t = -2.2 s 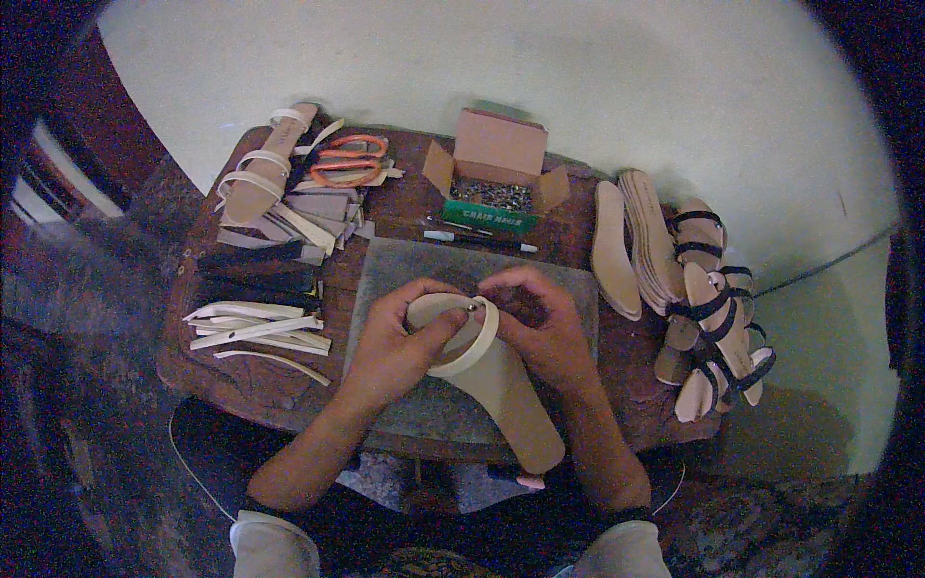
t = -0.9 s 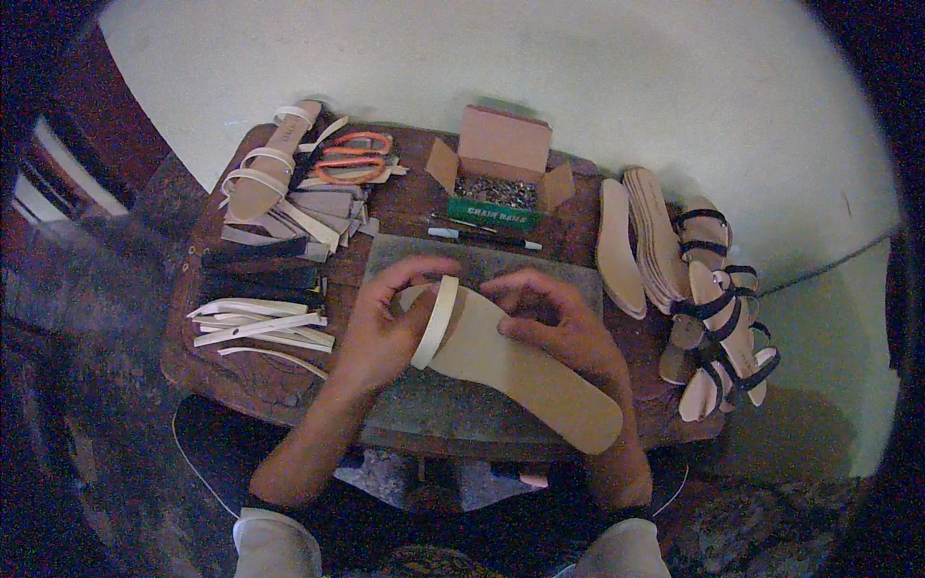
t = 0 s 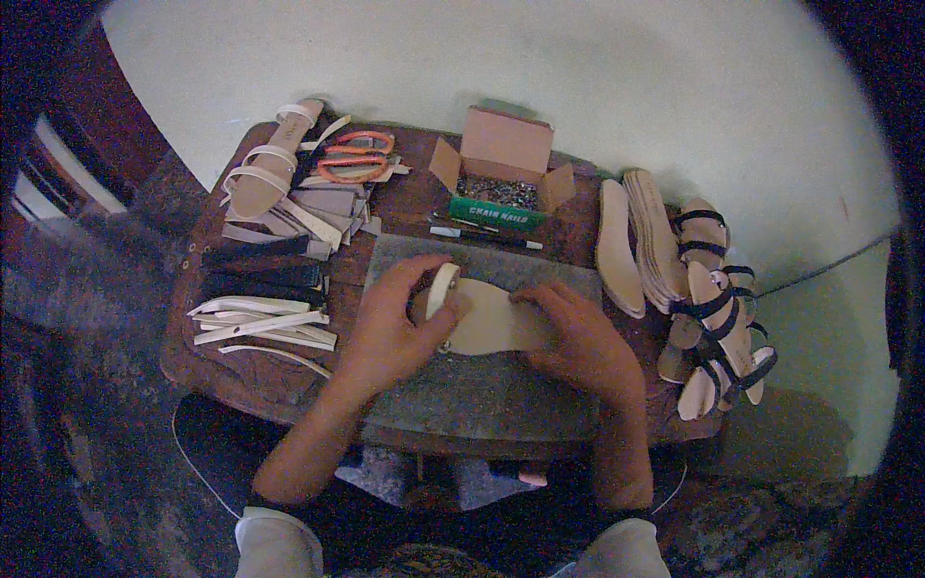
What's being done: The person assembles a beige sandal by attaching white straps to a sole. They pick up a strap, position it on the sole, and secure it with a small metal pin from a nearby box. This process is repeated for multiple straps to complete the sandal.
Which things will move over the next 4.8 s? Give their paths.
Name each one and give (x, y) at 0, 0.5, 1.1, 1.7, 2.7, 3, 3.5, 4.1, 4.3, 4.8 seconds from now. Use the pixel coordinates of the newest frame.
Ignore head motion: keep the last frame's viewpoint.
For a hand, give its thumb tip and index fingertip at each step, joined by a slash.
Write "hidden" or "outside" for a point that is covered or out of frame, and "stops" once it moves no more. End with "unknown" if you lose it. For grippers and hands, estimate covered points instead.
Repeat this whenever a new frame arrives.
beige sandal sole with white toe strap: (503, 321) (513, 299) (508, 321) (530, 326) stops
long white strap: hidden hidden hidden hidden (284, 307) (281, 305) (314, 304) (489, 360) (523, 365) (542, 340)
left hand: (464, 311)/(443, 262) (478, 315)/(449, 248) (455, 291)/(448, 265) (242, 299)/(243, 280) (250, 311)/(254, 302) (242, 303)/(244, 290) (283, 320)/(284, 301) (450, 400)/(454, 384) (498, 397)/(499, 386) (541, 357)/(534, 346)
right hand: (531, 357)/(522, 300) (547, 336)/(541, 286) (535, 347)/(530, 300) (382, 387)/(380, 371) (333, 314)/(336, 301) (345, 320)/(353, 304) (375, 329)/(377, 305) (550, 307)/(553, 294) (581, 295)/(583, 274) (567, 280)/(566, 268)

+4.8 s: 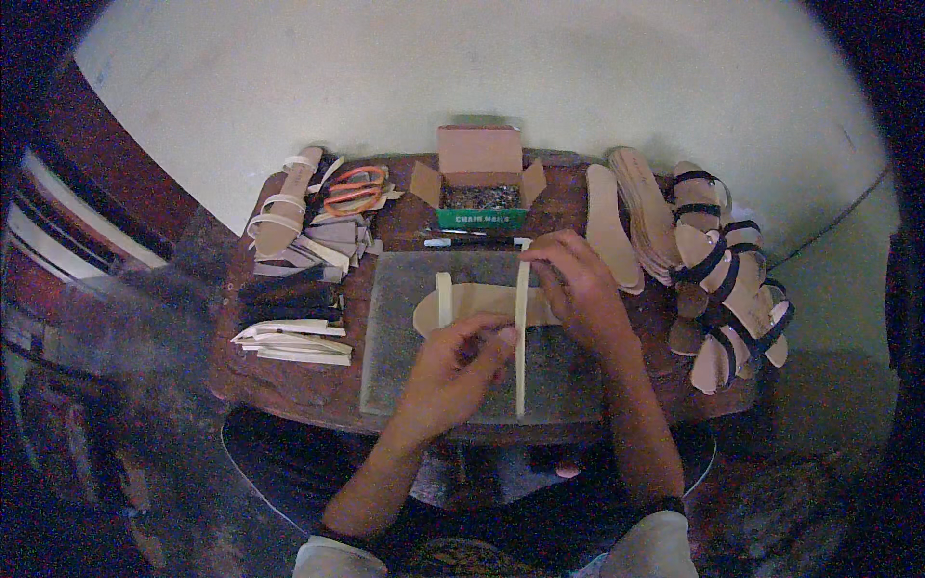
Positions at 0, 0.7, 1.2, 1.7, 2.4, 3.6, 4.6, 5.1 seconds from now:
beige sandal sole with white toe strap: (496, 303) (501, 318) (502, 321) (509, 323) (478, 330) (468, 331) stops
long white strap: (520, 325) (514, 202) (499, 200) (482, 202) (421, 220) (427, 226) stops
left hand: (513, 339)/(512, 331) (447, 319)/(447, 280) (459, 325)/(460, 298) (460, 319)/(468, 292) (424, 324)/(427, 306) (426, 336)/(433, 311) stops
right hand: (542, 266)/(537, 255) (507, 267)/(512, 248) (489, 286)/(492, 267) (488, 287)/(483, 266) (508, 254)/(508, 236) (482, 196)/(476, 189) (480, 194)/(474, 190) (466, 180)/(478, 183)

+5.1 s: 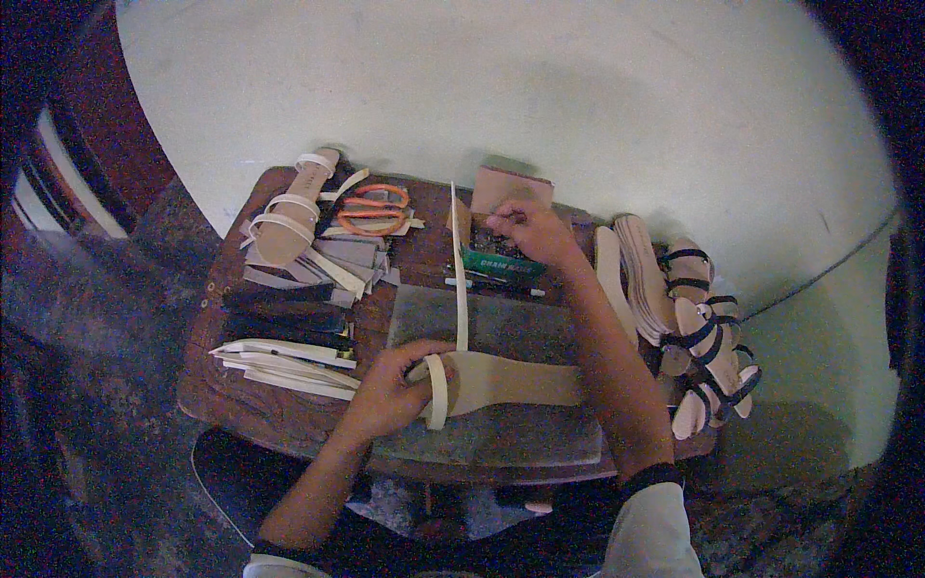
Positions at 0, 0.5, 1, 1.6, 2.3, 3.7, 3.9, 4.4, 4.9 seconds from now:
beige sandal sole with white toe strap: (506, 381) (500, 382) (499, 380) (487, 386) stops
small metal pin: (493, 215) (535, 293) (511, 346) (463, 362) (460, 366) hidden hidden hidden hidden
right hand: (491, 222)/(498, 226) (539, 279)/(534, 279) (521, 353)/(522, 341) (478, 371)/(477, 358) (472, 377)/(472, 363) (470, 368)/(479, 341) (468, 377)/(474, 341) (470, 373)/(472, 357) unknown

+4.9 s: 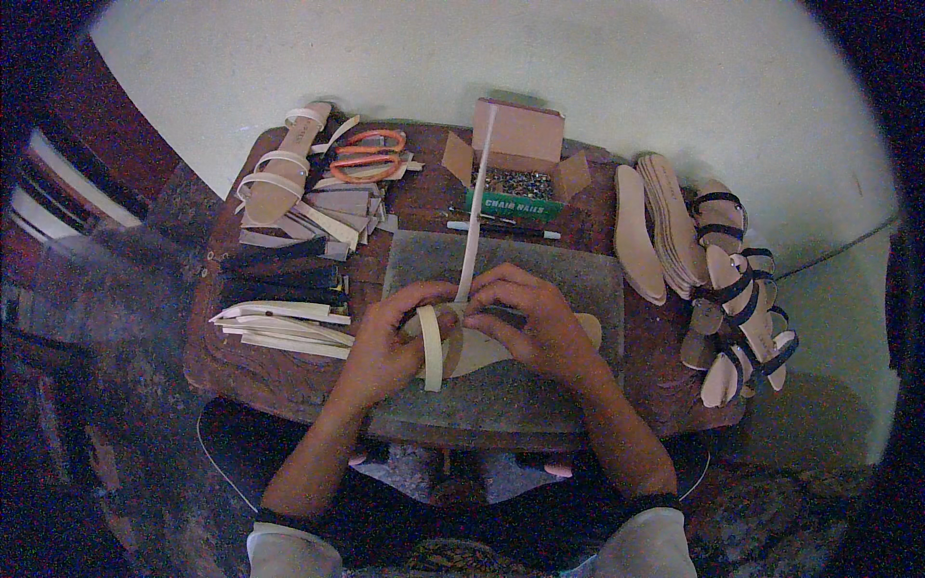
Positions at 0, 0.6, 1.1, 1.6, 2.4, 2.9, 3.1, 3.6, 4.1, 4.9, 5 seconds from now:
long white strap: (477, 205) (486, 215) (504, 287) (505, 344) (507, 295) (487, 209) (474, 203) (525, 309) (534, 289) (495, 214) (503, 221)
left hand: (452, 323)/(450, 292) (455, 323)/(454, 293) (450, 325)/(451, 297) (449, 324)/(452, 298) (446, 328)/(449, 297) (448, 320)/(446, 302) (449, 320)/(447, 305) (451, 321)/(451, 307) (449, 328)/(448, 306) (453, 324)/(446, 312) (456, 325)/(447, 315)

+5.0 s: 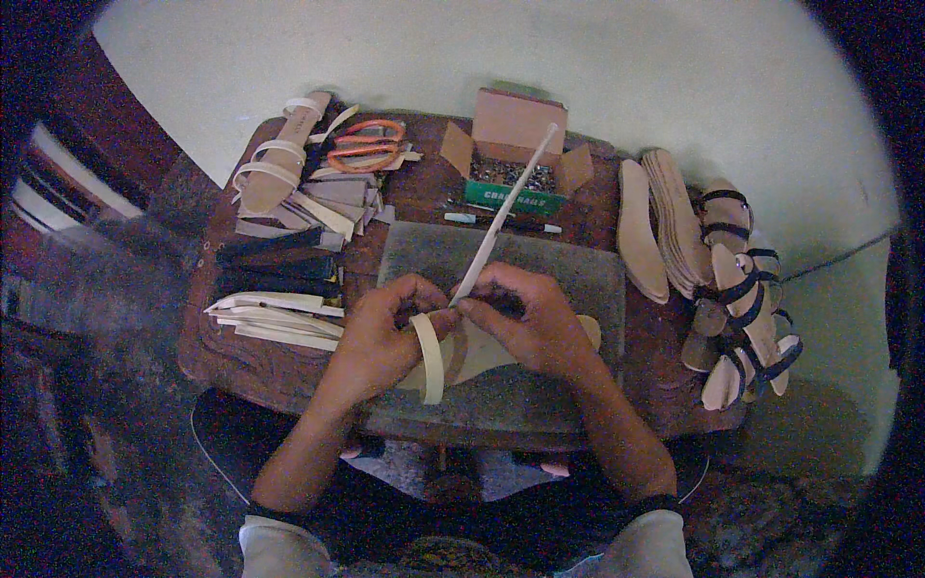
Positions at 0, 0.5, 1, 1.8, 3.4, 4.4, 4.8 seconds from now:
beige sandal sole with white toe strap: (488, 350) (490, 353) (493, 353) (489, 268) (492, 244) (423, 309) (419, 297)
long white strap: (502, 214) (490, 217) (489, 244) (457, 313) (478, 321) (487, 384) (479, 363)
left hand: (452, 319)/(443, 309) (454, 323)/(447, 312) (457, 321)/(450, 310) (425, 287)/(414, 270) (445, 327)/(423, 294) (462, 351)/(461, 326) (460, 328)/(457, 315)
right hand: (468, 310)/(468, 297) (470, 314)/(469, 301) (473, 308)/(467, 283) (516, 360)/(515, 338) (516, 324)/(525, 305) (501, 353)/(510, 327) (505, 342)/(507, 315)

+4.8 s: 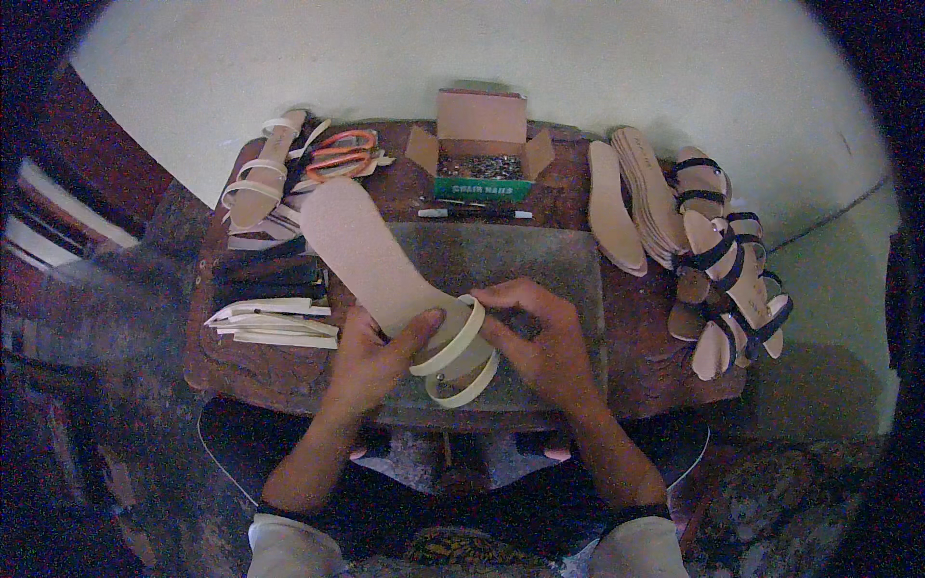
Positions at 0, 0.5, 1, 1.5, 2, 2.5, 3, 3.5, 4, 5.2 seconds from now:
beige sandal sole with white toe strap: (396, 289) (407, 289) (411, 296) (392, 278) (393, 276) (393, 275) (392, 278) (399, 280) (387, 274) (422, 285)
long white strap: (457, 347) (463, 346) (473, 354) (449, 328) (448, 323) (454, 324) (453, 325) (454, 326) (448, 319) (500, 332)
small metal pin: hidden hidden hidden hidden hidden hidden hidden (475, 151) (483, 239) hidden
left hand: (436, 314)/(434, 303) (445, 324)/(444, 306) (451, 326)/(452, 312) (434, 310)/(434, 298) (430, 303)/(426, 289) (433, 305)/(431, 291) (433, 304)/(429, 290) (435, 304)/(430, 287) (427, 296)/(426, 282) (451, 319)/(448, 300)
right hand: (480, 325)/(479, 298) (482, 321)/(482, 297) (478, 323)/(482, 305) (496, 302)/(501, 283) (497, 166)/(501, 159) (485, 158)/(481, 154) (486, 162)/(487, 155) (480, 158)/(487, 154) (491, 252)/(492, 237) (483, 312)/(481, 294)

